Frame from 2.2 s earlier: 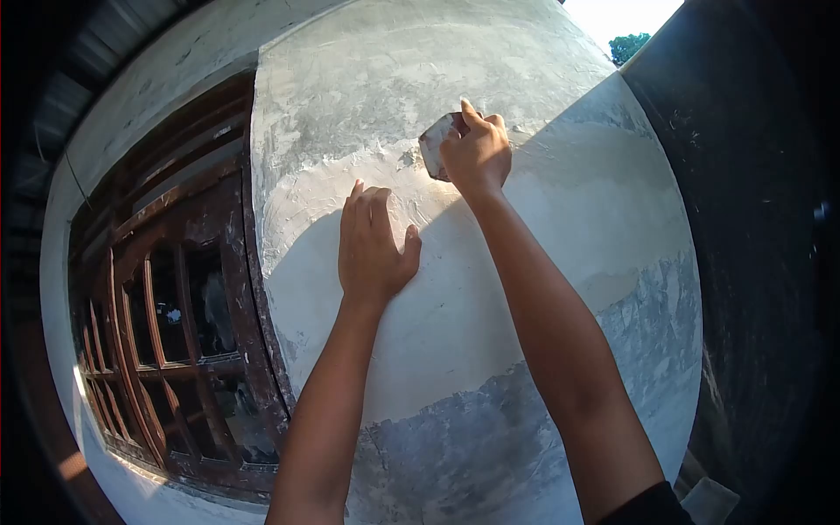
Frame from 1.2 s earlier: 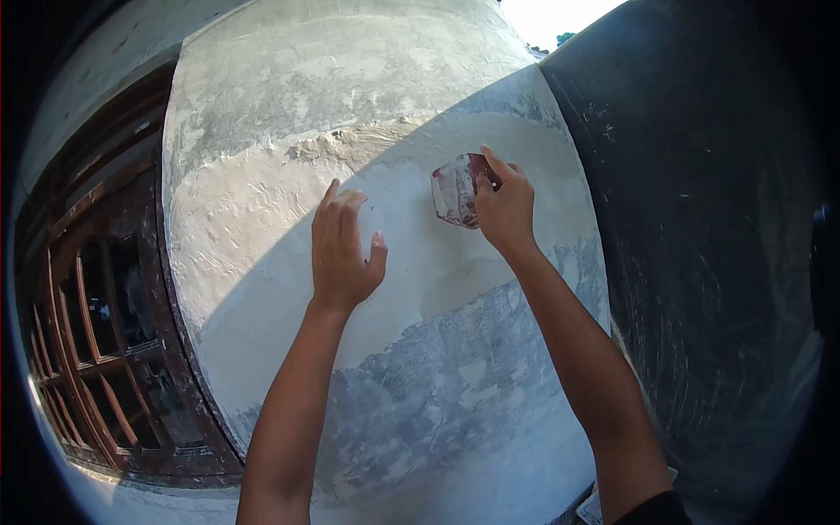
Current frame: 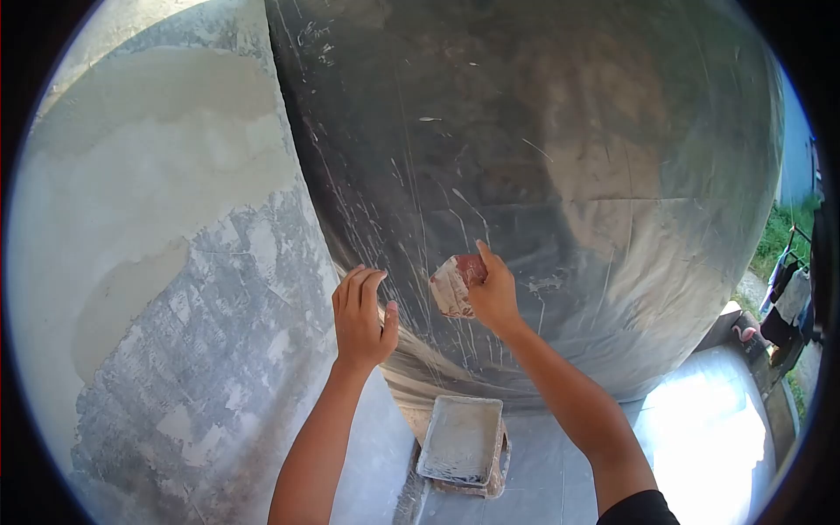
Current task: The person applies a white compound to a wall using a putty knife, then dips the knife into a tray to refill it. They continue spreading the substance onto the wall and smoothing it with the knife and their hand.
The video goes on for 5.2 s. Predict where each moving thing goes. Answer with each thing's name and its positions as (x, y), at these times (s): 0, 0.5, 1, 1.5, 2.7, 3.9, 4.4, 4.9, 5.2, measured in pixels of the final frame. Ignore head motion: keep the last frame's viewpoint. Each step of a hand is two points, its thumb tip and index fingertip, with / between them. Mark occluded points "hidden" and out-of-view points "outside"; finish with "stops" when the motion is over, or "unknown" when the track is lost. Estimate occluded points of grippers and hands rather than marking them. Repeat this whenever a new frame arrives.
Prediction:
red plastic putty knife: (458, 285) (475, 375) (472, 426) (471, 449) (470, 444) (457, 451) (454, 444) (438, 440) (436, 440)
left hand: (393, 302)/(384, 275) (432, 385)/(425, 364) (445, 432)/(438, 416) (447, 472)/(441, 460) (438, 474)/(445, 483) unknown
right hand: (477, 279)/(478, 243) (487, 370)/(492, 349) (479, 420)/(482, 409) (478, 444)/(473, 436) (479, 444)/(468, 434) (467, 449)/(456, 441) (463, 442)/(452, 434) (446, 438)/(434, 430) (444, 438)/(432, 431)

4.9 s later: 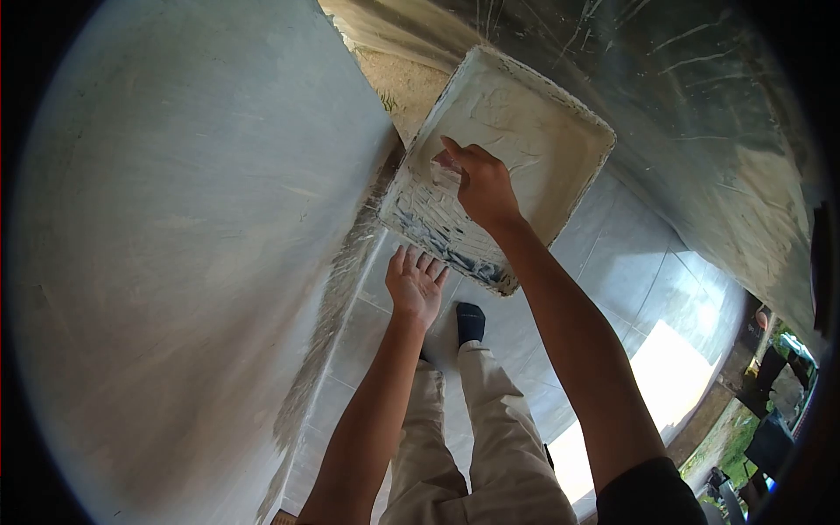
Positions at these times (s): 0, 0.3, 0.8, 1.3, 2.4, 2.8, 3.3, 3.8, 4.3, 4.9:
red plastic putty knife: (446, 168) (441, 165) (449, 179) (453, 209) (490, 218) (607, 46) hidden hidden hidden hidden
right hand: (468, 170)/(443, 138) (463, 165)/(438, 136) (472, 182)/(451, 152) (477, 211)/(456, 179) (515, 209)/(515, 173) (676, 87)/(644, 29) unknown

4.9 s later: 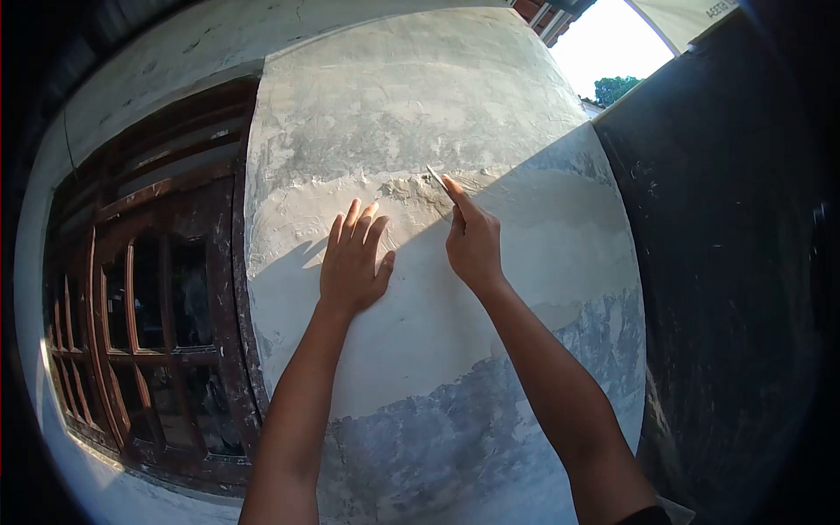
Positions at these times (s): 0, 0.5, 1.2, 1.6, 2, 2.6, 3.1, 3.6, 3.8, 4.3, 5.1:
red plastic putty knife: (442, 185) (414, 194) (409, 167) (423, 177) (448, 175) (414, 163) (440, 180) (426, 165) (461, 166) (415, 172) (420, 186)
right hand: (458, 210)/(447, 180) (408, 231)/(398, 198) (424, 160)/(431, 133) (434, 167)/(434, 143) (455, 164)/(457, 140) (427, 156)/(429, 130) (452, 172)/(451, 148) (436, 154)/(442, 131) (466, 158)/(469, 138) (424, 165)/(434, 136) (433, 179)/(441, 150)

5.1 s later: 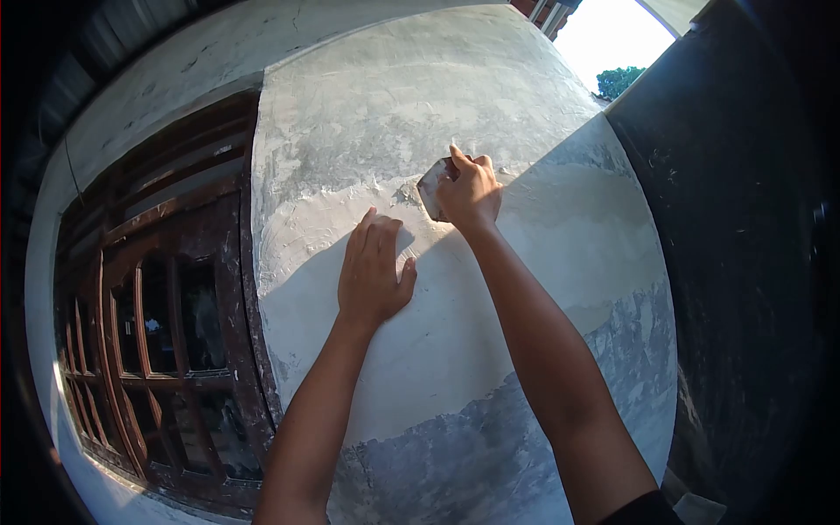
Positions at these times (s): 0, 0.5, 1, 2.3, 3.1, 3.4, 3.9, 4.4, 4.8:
red plastic putty knife: (437, 189) (494, 191) (554, 211) (751, 355) (714, 467) (705, 495) outside outside outside
left hand: (408, 259)/(399, 222) (405, 261)/(398, 224) (446, 237)/(438, 202) (725, 351)/(719, 331) (696, 464)/(694, 449) (684, 496)/(683, 483) outside outside outside
right hand: (450, 181)/(456, 150) (500, 185)/(519, 165) (573, 205)/(581, 182) (760, 350)/(764, 334) (722, 463)/(726, 453) (713, 489)/(715, 487) outside outside outside/(674, 522)

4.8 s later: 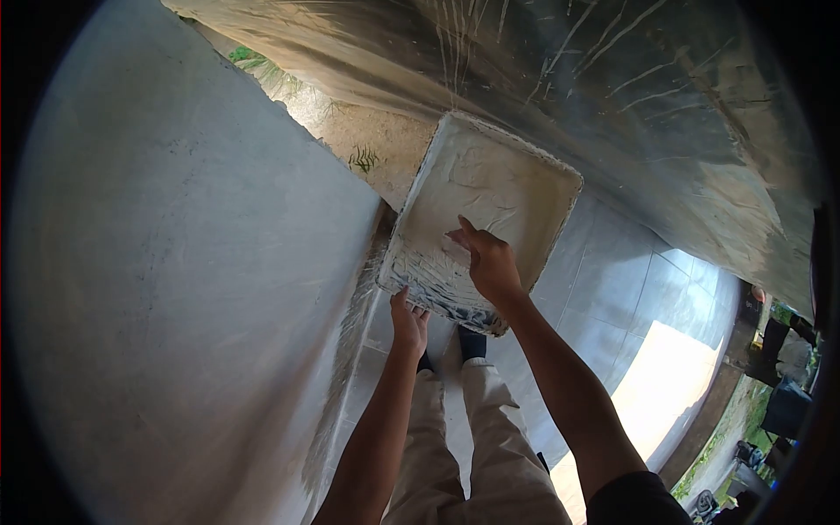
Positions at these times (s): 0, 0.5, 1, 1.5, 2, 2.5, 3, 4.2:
red plastic putty knife: (458, 244) (454, 244) (440, 240) (421, 222) (426, 254) (428, 225) (429, 228) (430, 246)
right hand: (474, 248)/(461, 219) (474, 243)/(459, 220) (458, 240)/(444, 215) (440, 223)/(427, 199) (446, 255)/(427, 233) (448, 226)/(429, 203) (449, 227)/(431, 204) (449, 242)/(437, 219)

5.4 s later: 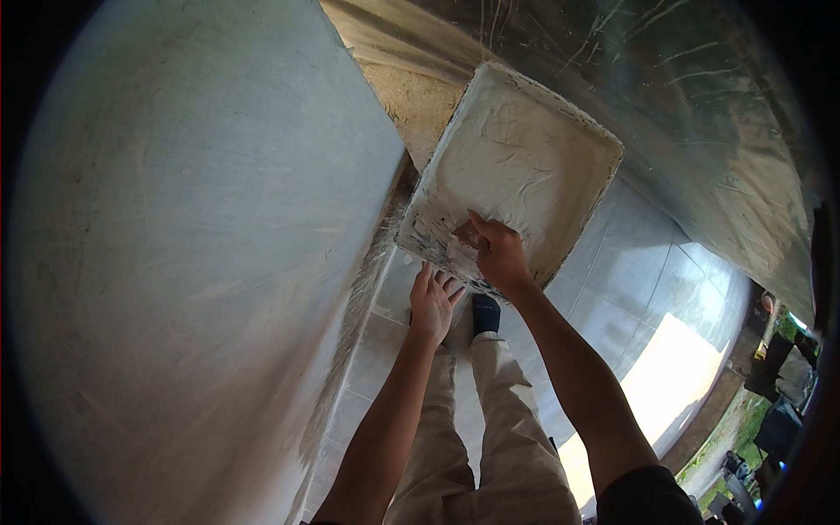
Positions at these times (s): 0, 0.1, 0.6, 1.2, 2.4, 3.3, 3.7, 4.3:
red plastic putty knife: (466, 239) (465, 239) (493, 234) (743, 47) hidden hidden hidden hidden
left hand: (424, 262)/(435, 259) (424, 262)/(433, 257) (418, 260)/(403, 253) outside unknown
right hand: (484, 237)/(470, 211) (483, 235)/(468, 208) (512, 222)/(506, 200) unknown

